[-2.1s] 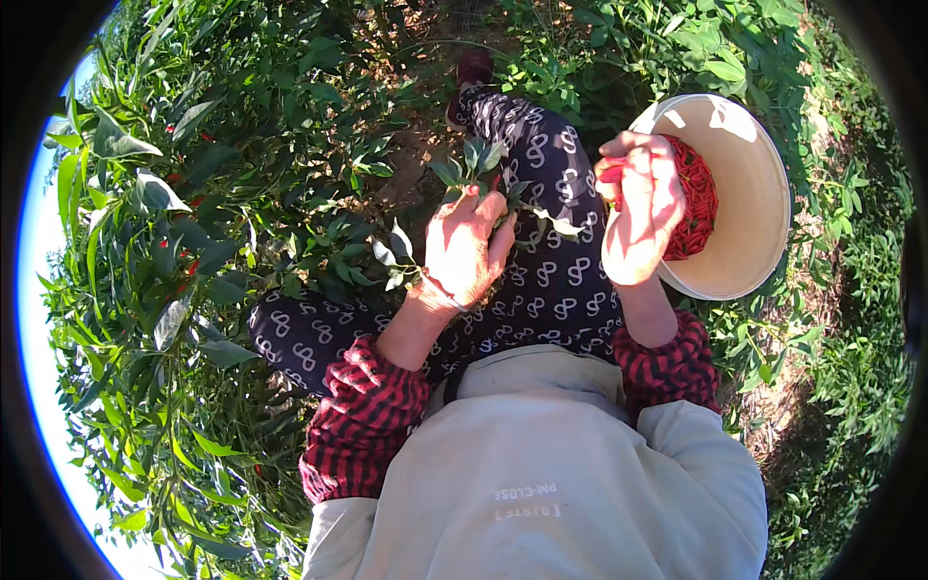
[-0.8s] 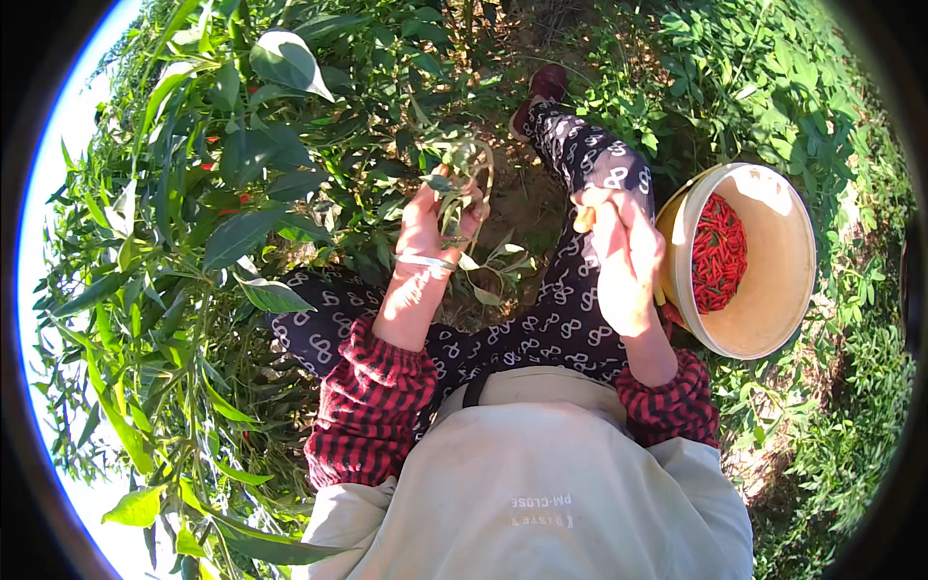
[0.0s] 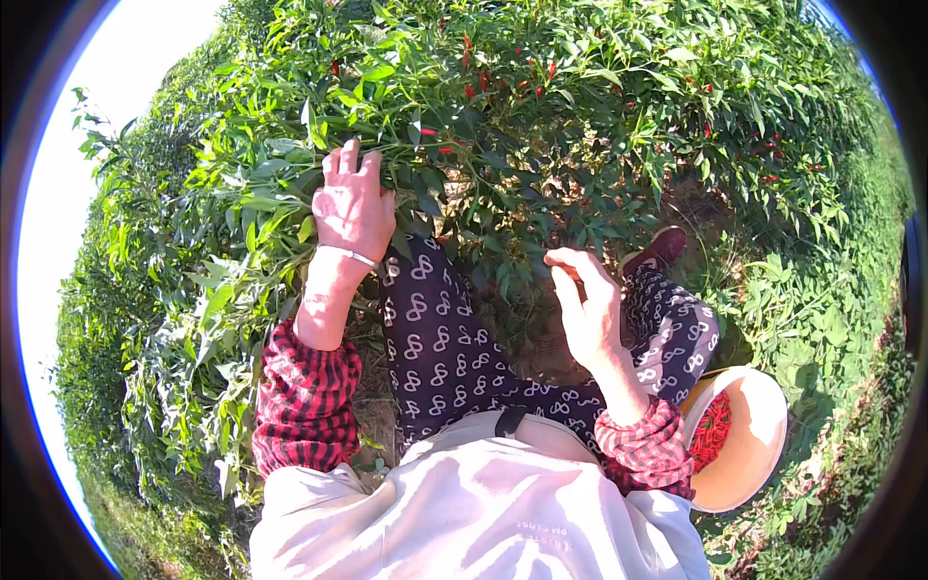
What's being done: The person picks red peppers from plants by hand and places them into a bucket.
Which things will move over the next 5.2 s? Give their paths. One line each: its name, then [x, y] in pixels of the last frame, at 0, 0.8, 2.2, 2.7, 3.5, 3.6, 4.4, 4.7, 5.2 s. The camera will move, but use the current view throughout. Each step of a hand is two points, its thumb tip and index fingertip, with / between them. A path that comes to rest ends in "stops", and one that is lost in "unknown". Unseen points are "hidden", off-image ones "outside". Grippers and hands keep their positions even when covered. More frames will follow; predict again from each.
handful of red peppers: hidden hidden [439, 177] [464, 162] [501, 188] [494, 177] [435, 211] [413, 193] [452, 160]
left hand: [390, 195]/[380, 155] [383, 242]/[376, 179] [380, 251]/[365, 188] [385, 263]/[371, 199] [389, 267]/[375, 205] [390, 266]/[376, 205] [383, 228]/[366, 162] [382, 231]/[356, 169] [370, 214]/[296, 182]
right hand: [559, 271]/[558, 257] [395, 227]/[400, 205] [439, 189]/[442, 180] [459, 162]/[460, 158] [483, 167]/[472, 172] [470, 173]/[460, 172] [434, 210]/[431, 198] [429, 209]/[423, 202] [405, 213]/[402, 195]

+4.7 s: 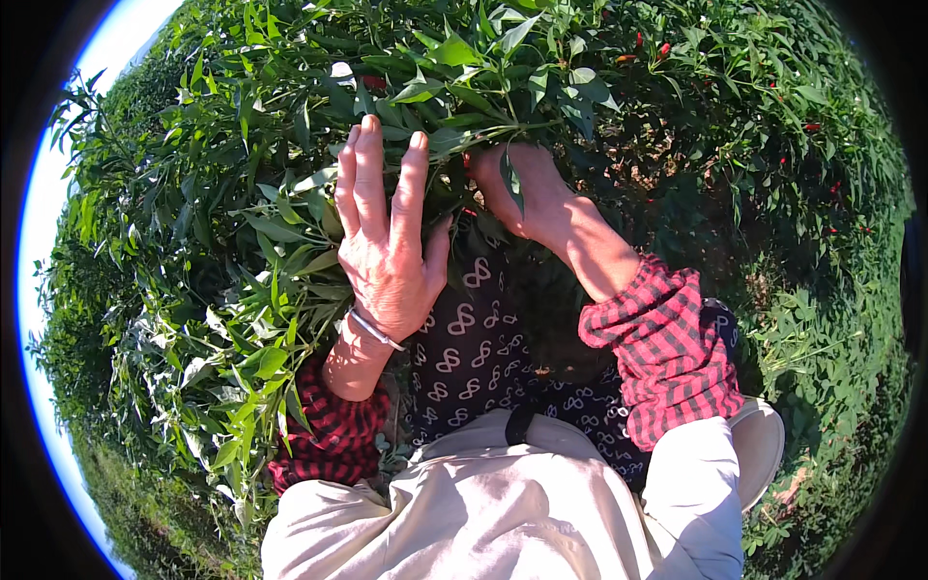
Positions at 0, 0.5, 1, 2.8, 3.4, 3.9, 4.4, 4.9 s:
handful of red peppers: [470, 162] [546, 140] [676, 117] [570, 20] [603, 69] [637, 71] [607, 60] [642, 76]
small bunch of red peppers: hidden hidden hidden hidden hidden [519, 76] [533, 95] [567, 96]
left hand: [435, 219]/[418, 134] [434, 208]/[322, 153] [419, 204]/[401, 148] [408, 202]/[407, 175] [468, 4]/outside [533, 95]/[537, 84] [555, 114]/[555, 102] [583, 116]/[576, 115]
right hand: [488, 186]/[481, 177] [464, 194]/[462, 167] [676, 73]/[645, 71] outside/[550, 22] [595, 38]/[587, 51] [633, 40]/[606, 52] [597, 22]/[587, 53] [604, 60]/[592, 65]

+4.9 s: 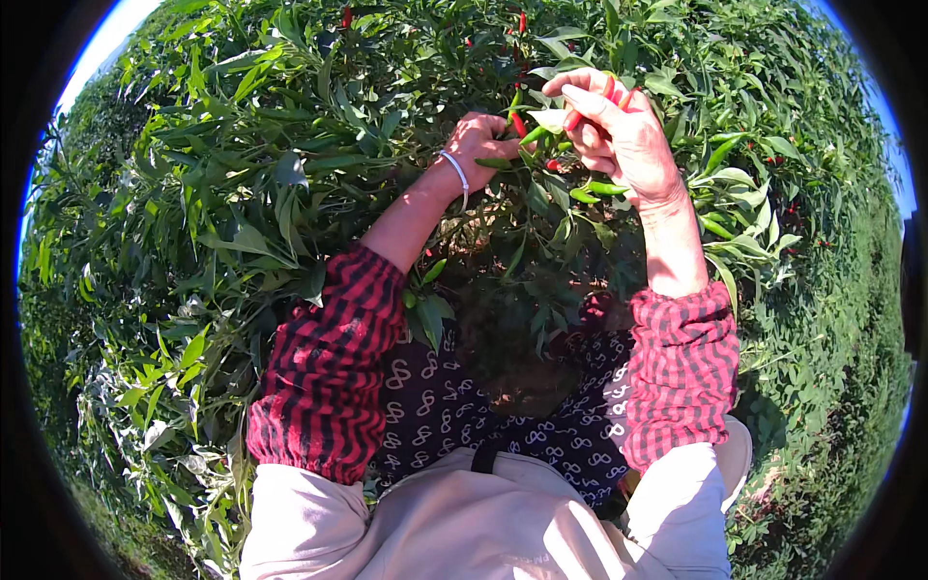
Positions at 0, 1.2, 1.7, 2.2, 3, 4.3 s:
handful of red peppers: [603, 110] [627, 153] [610, 165] [631, 165] [615, 154] [473, 202]
small bunch of red peppers: [518, 125] hidden [578, 135] [582, 129] hidden hidden
left hand: [534, 147]/[527, 146] [551, 184]/[560, 162] [576, 148]/[578, 136] [597, 141]/[594, 137] [550, 98]/[551, 101] [416, 127]/[432, 116]
right hand: [561, 92]/[547, 98] [640, 127]/[611, 131] [613, 134]/[603, 144] [620, 134]/[614, 132] [623, 124]/[620, 140] [439, 222]/[454, 217]

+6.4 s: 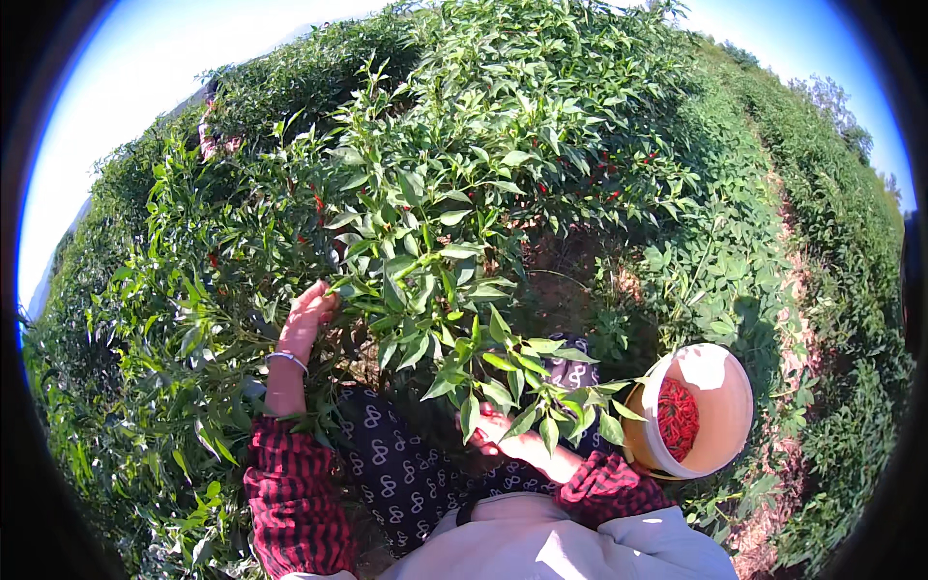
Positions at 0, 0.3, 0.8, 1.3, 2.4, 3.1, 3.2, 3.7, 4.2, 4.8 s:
handful of red peppers: [483, 432] [540, 412] [677, 389] hidden hidden hidden hidden hidden hidden hidden
handful of red peppers: hidden hidden hidden hidden hidden hidden [233, 294] [221, 286] [284, 277] [342, 271]
left hand: [328, 297]/[328, 285] [466, 412]/[462, 414] [655, 415]/[658, 398] [441, 252]/[450, 238] [327, 278]/[328, 293] [321, 285]/[325, 293] [324, 285]/[329, 293] [321, 288]/[326, 295] [320, 279]/[323, 282] [340, 302]/[340, 295]
right hand: [463, 415]/[462, 424] [533, 398]/[521, 407] [678, 397]/[674, 391] [668, 372]/[674, 360] [344, 309]/[332, 303] [242, 284]/[242, 288] [211, 301]/[211, 291] [206, 294]/[217, 307] [219, 287]/[231, 304] [336, 280]/[339, 272]

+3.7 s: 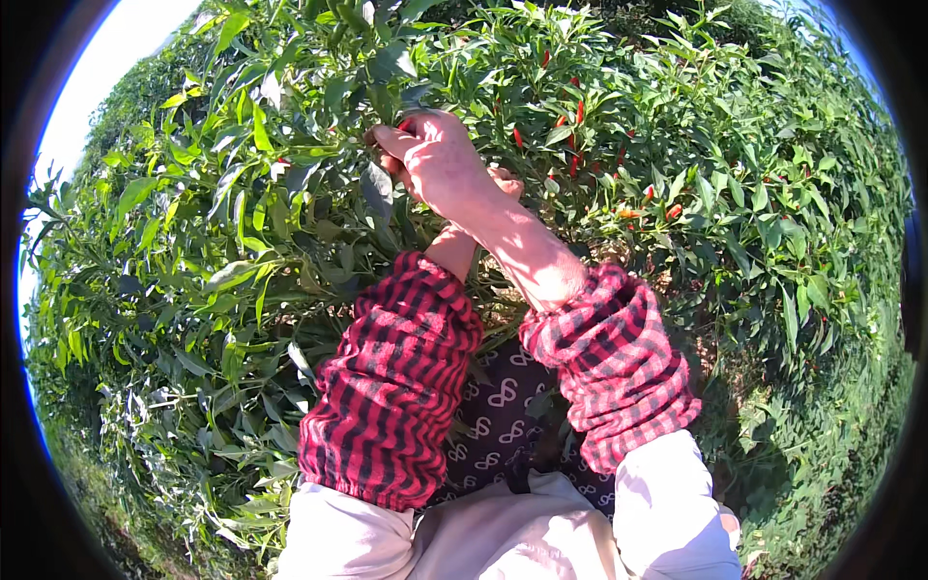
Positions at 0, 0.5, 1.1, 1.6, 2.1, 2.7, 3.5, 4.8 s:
handful of red peppers: [405, 133] [493, 160] [550, 181] [524, 137] [529, 169] [538, 140] [553, 153] [558, 192]
left hand: [515, 183]/[514, 194] [525, 177]/[523, 181] [531, 220]/[534, 210] [522, 212]/[528, 206] [492, 134]/[494, 136] [515, 150]/[515, 148] [513, 147]/[512, 144] [538, 143]/[546, 132]
right hand: [373, 134]/[381, 159] [402, 135]/[406, 164] [539, 188]/[544, 179] [515, 144]/[524, 148] [525, 142]/[517, 154] [519, 133]/[525, 130] [561, 134]/[554, 147] [550, 165]/[550, 178]

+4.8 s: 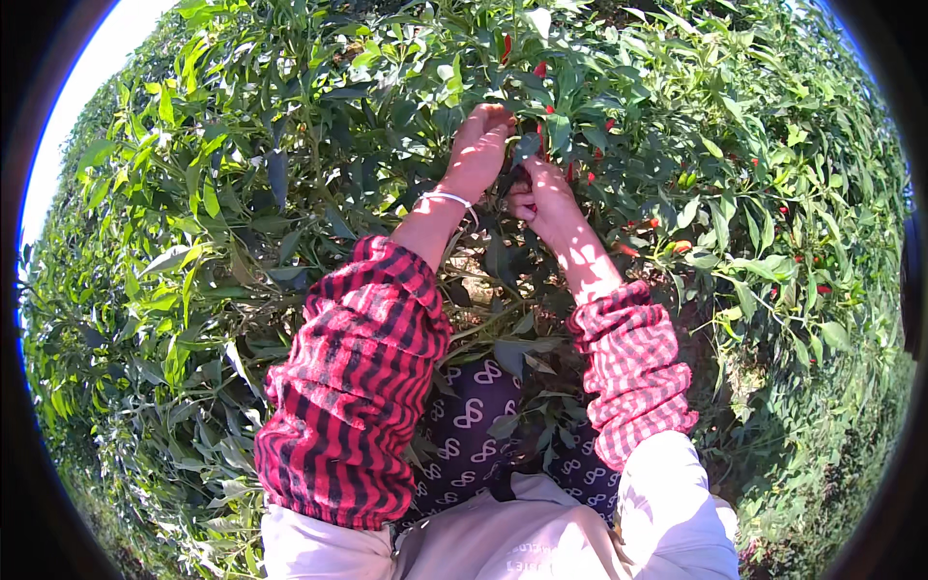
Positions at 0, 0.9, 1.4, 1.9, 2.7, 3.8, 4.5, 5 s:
handful of red peppers: [525, 183] [548, 240] [542, 205] [592, 198] [567, 150] [528, 166] [528, 81] [565, 74]
left hand: [500, 130]/[509, 116] [511, 187]/[517, 183] [517, 173]/[525, 186] [527, 156]/[495, 140] [542, 160]/[540, 151] [467, 128]/[474, 131] [463, 123]/[469, 118] [477, 132]/[482, 135]
right hand: [515, 153]/[516, 168] [548, 200]/[531, 226] [544, 183]/[533, 179] [600, 174]/[583, 186] [567, 145]/[565, 143] [514, 170]/[523, 166] [503, 81]/[502, 76] [534, 60]/[527, 61]

